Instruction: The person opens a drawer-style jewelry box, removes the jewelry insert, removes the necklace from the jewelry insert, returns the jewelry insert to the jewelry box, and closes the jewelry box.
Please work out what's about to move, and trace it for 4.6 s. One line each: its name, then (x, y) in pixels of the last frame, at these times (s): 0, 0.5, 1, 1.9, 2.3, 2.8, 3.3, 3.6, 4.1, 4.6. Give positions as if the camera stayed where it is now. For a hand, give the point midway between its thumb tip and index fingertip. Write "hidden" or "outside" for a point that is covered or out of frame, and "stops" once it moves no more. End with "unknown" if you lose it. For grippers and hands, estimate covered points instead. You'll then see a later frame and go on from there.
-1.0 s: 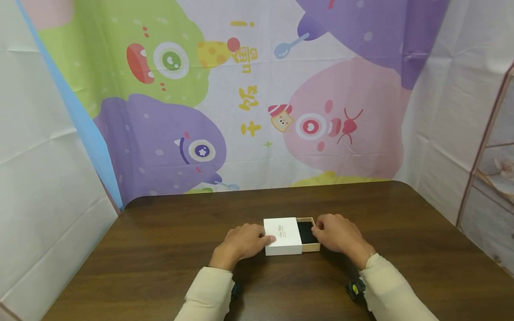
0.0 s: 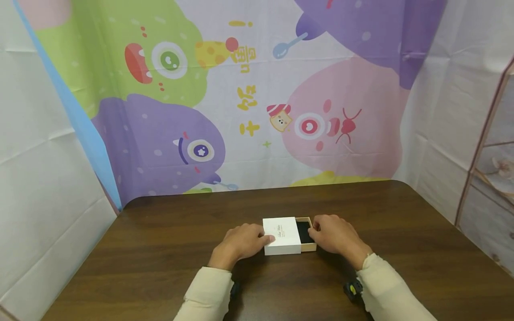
right hand: (307, 228) (306, 229) (304, 230) (301, 230) (300, 230) stops

